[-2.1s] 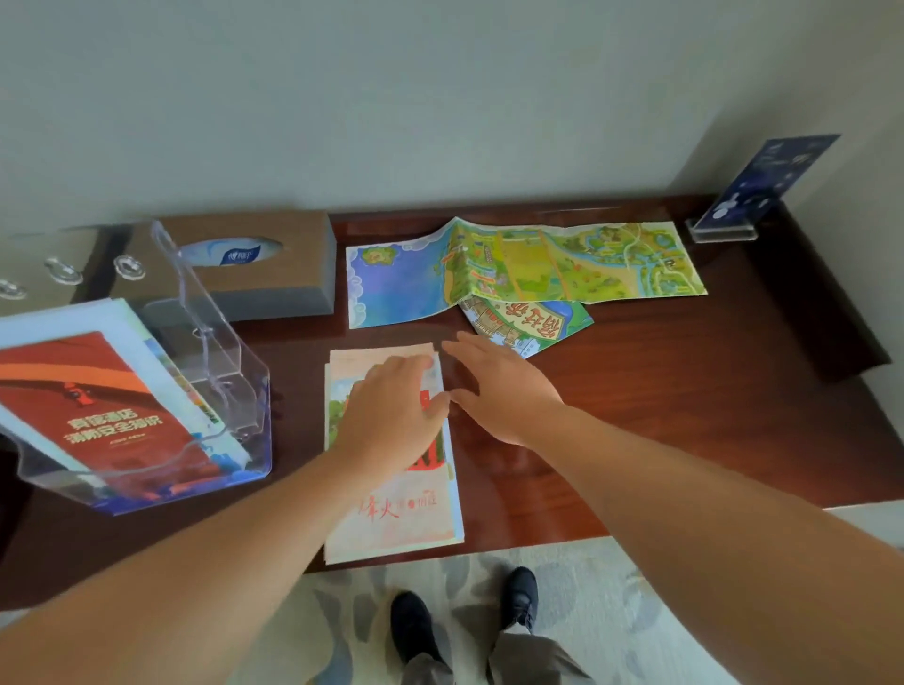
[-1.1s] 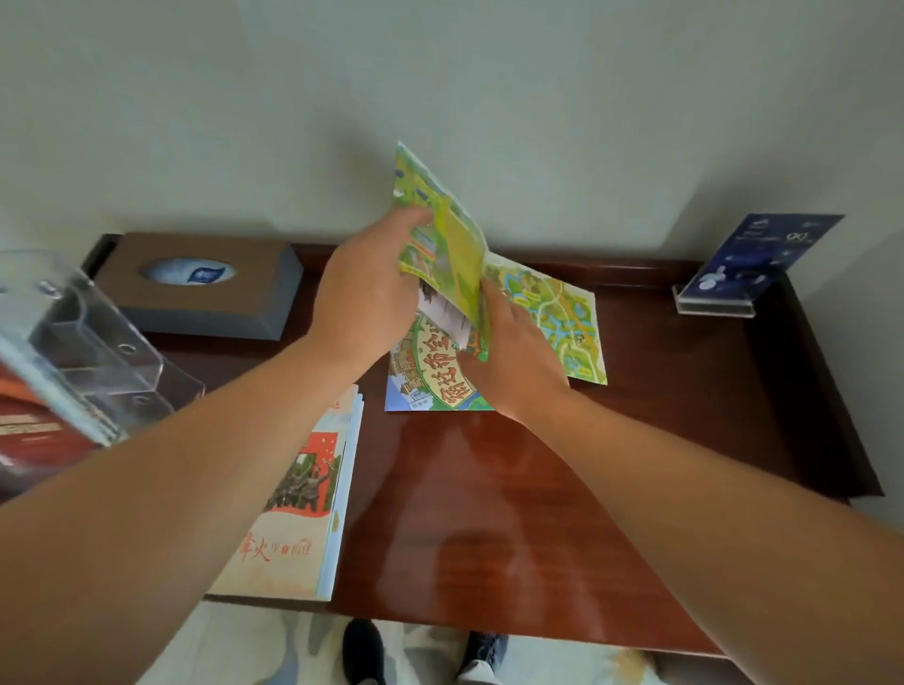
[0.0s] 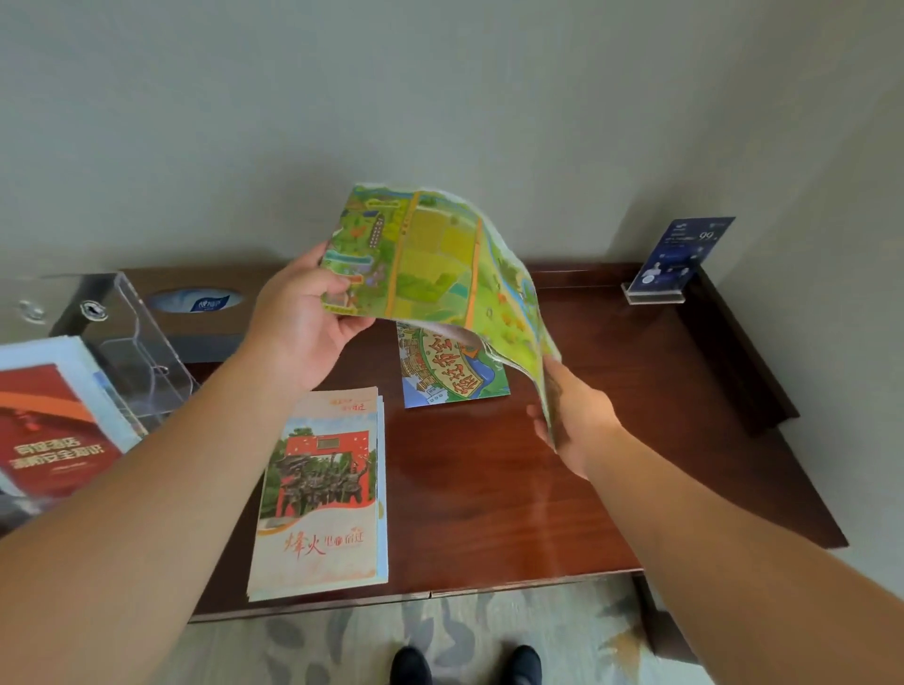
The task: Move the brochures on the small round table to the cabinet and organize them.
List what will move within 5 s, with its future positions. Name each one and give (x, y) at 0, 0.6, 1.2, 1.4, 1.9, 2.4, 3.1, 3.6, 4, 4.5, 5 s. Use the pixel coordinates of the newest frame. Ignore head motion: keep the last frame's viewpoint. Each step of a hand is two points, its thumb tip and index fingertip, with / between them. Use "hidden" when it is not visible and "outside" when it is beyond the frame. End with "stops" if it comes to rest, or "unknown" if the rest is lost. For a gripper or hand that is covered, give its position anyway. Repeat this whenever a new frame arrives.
green illustrated fold-out map: (445, 268) (511, 363) (576, 460) (584, 446) (583, 448) (588, 448) (576, 445) (579, 449) (579, 451) (573, 460) (635, 442)
green illustrated map brochure: (452, 367) (452, 367) (452, 367) (452, 367) (452, 367) (452, 367) (452, 367) (452, 367) (452, 367) (477, 331) (526, 360)
left hand: (348, 288)/(369, 237) (494, 362)/(504, 335) (516, 445)/(518, 446) (535, 443)/(515, 395) (598, 446)/(580, 400) (573, 440)/(542, 385) (618, 490)/(588, 416) (548, 448)/(528, 409) (551, 451)/(524, 414) (528, 380)/(498, 351) (516, 429)/(513, 379)
right hand: (537, 355)/(532, 382) (506, 340)/(496, 349) (583, 481)/(602, 415) (579, 476)/(603, 409) (584, 493)/(610, 413) (587, 511)/(611, 414) (600, 518)/(620, 423) (592, 461)/(614, 413) (584, 443)/(615, 414) (618, 442)/(645, 440) (698, 419)/(706, 417)

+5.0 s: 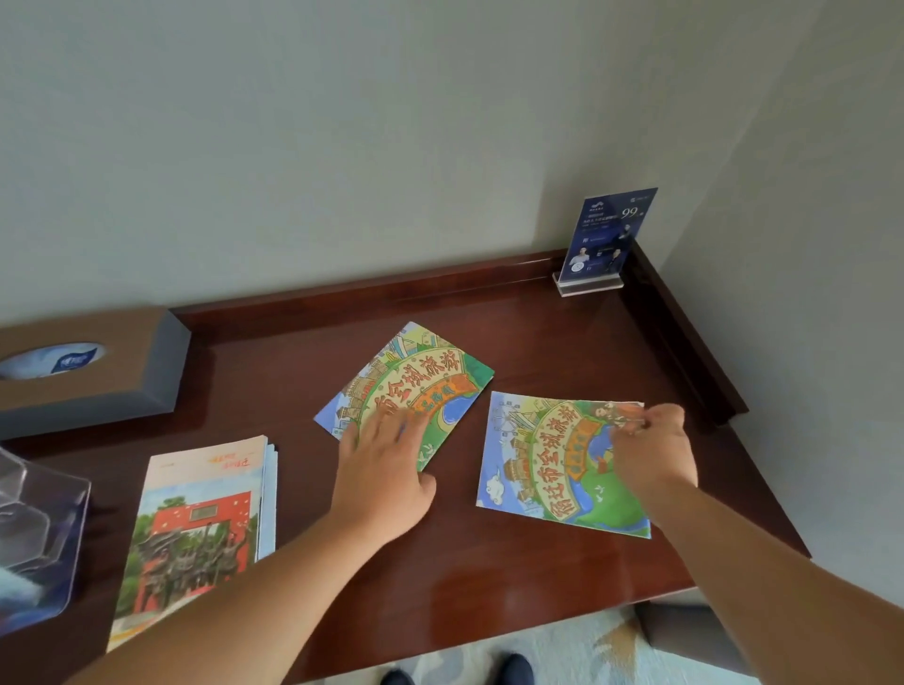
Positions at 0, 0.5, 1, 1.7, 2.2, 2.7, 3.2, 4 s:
green illustrated fold-out map: (565, 462) (593, 458) (586, 450) (542, 490) (551, 453) hidden hidden hidden
green illustrated map brochure: (405, 395) (404, 391) (402, 397) (476, 435) (472, 442) (467, 401) (473, 408) (475, 461)
left hand: (427, 465)/(423, 404) (427, 440)/(414, 386) (394, 429)/(402, 400) (447, 480)/(473, 447) (413, 421)/(399, 412) (403, 413)/(407, 390) (413, 422)/(415, 393) (491, 439)/(471, 398)
right hand: (634, 427)/(643, 423) (661, 423)/(664, 407) (633, 432)/(622, 424) (562, 420)/(556, 399) (547, 399)/(534, 393) (533, 352)/(508, 363) (526, 347)/(525, 364) (498, 454)/(513, 403)

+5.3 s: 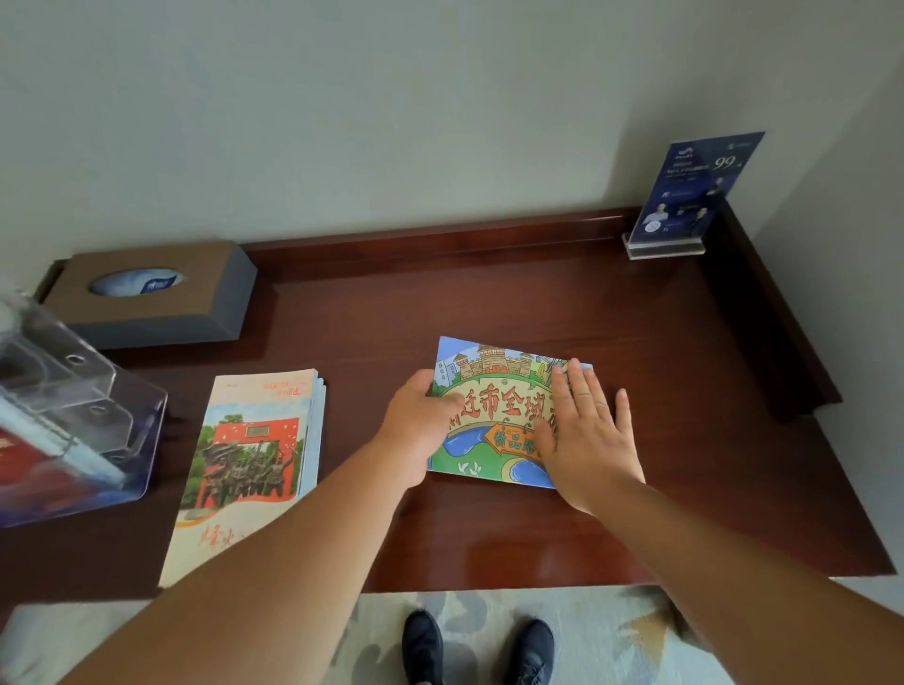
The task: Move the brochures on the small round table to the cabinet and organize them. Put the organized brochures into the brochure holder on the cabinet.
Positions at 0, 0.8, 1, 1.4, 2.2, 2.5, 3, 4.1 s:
green illustrated map brochure: (506, 414) (27, 412) outside outside outside outside outside outside
left hand: (459, 397)/(461, 388) outside outside outside outside outside outside (77, 487)/(102, 468)
right hand: (538, 414)/(563, 363) (110, 368)/(95, 375) (2, 378)/outside outside outside outside outside (224, 434)/(257, 409)

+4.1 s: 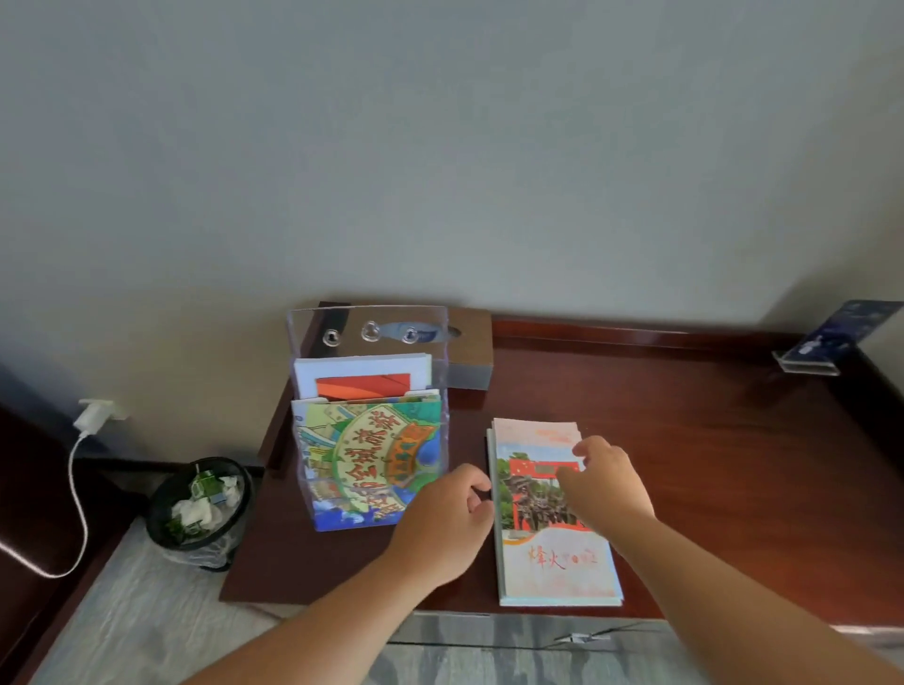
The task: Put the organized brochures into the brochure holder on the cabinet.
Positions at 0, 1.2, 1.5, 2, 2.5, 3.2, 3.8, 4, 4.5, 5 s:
stack of pink brochures with red monument picture: (547, 504) (540, 510) (573, 437) (572, 434) (571, 427) (370, 206) (366, 298) (365, 314) (346, 252) (359, 283)
left hand: (485, 491)/(488, 480) (501, 490)/(503, 488) (542, 430)/(546, 431) (527, 434)/(546, 403) (533, 419)/(534, 396) (311, 206)/(317, 180) (314, 296)/(322, 278) (319, 321)/(330, 297) (290, 247)/(293, 221) (304, 280)/(308, 258)
right hand: (565, 464)/(573, 447) (575, 508)/(572, 511) (613, 428)/(615, 420) (609, 428)/(607, 418) (611, 429)/(605, 424) (445, 197)/(437, 189) (419, 288)/(415, 283) (419, 308)/(411, 303) (407, 226)/(399, 222) (410, 272)/(403, 266)

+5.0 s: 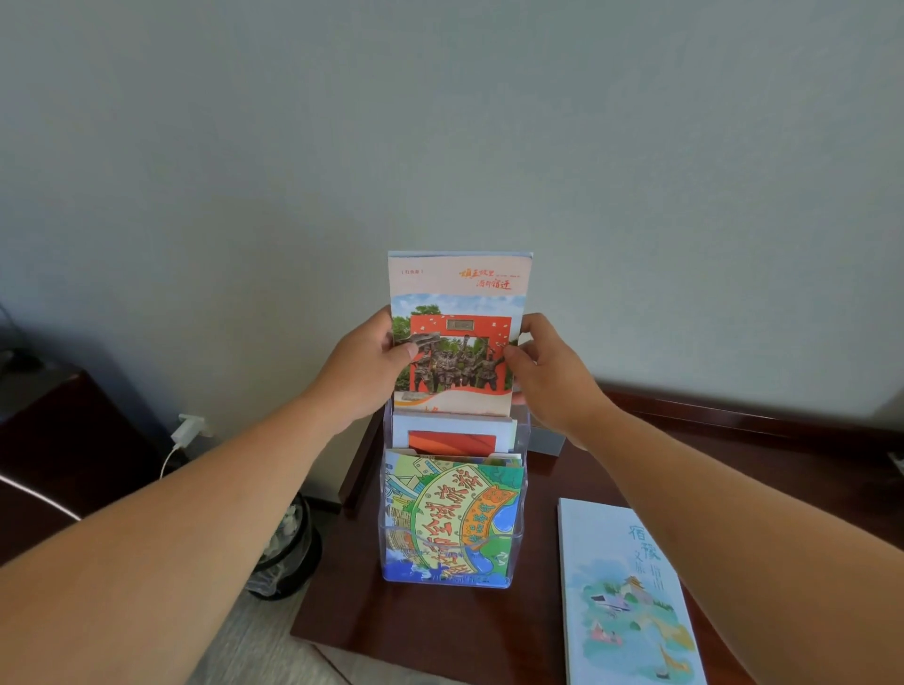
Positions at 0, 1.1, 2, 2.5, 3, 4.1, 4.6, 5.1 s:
stack of pink brochures with red monument picture: (458, 346) (454, 387) stops
stack of light blue booklets: (627, 596) (627, 596) (627, 596) (627, 596) (630, 606) (662, 535) (638, 346) (541, 203)
left hand: (413, 341)/(419, 322) (405, 390)/(415, 368) (407, 389)/(421, 375) (532, 411)/(546, 393) (578, 586)/(576, 590) (617, 539)/(638, 500) (592, 352)/(601, 315) (491, 214)/(500, 172)
right hand: (508, 341)/(502, 335) (509, 385)/(503, 384) (513, 388)/(503, 384) (609, 444)/(597, 425) (661, 600)/(669, 606) (705, 537)/(711, 526) (696, 334)/(701, 327) (612, 172)/(615, 169)

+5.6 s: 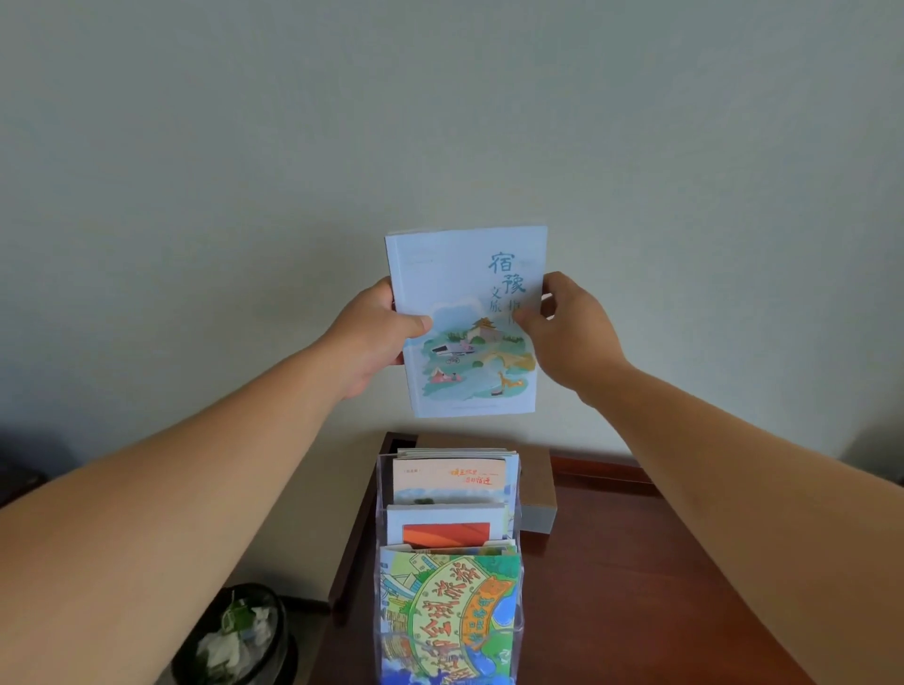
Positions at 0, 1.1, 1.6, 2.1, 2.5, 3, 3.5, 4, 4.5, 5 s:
stack of light blue booklets: (469, 322) (453, 409) (451, 432) stops
left hand: (426, 321)/(434, 287) (408, 415)/(419, 387) (394, 448)/(405, 439) (388, 440)/(395, 444) (391, 430)/(387, 455) (394, 477)/(386, 501) (403, 470)/(406, 496) (402, 471)/(400, 501) (400, 473)/(401, 496) (399, 475)/(397, 505)
right hand: (523, 304)/(525, 299) (499, 413)/(497, 404) (499, 429)/(499, 433) (504, 429)/(499, 432) (514, 427)/(504, 456) (504, 481)/(505, 480) (497, 488)/(503, 498) (496, 483)/(496, 490) (501, 480)/(501, 480) (489, 492)/(503, 488)

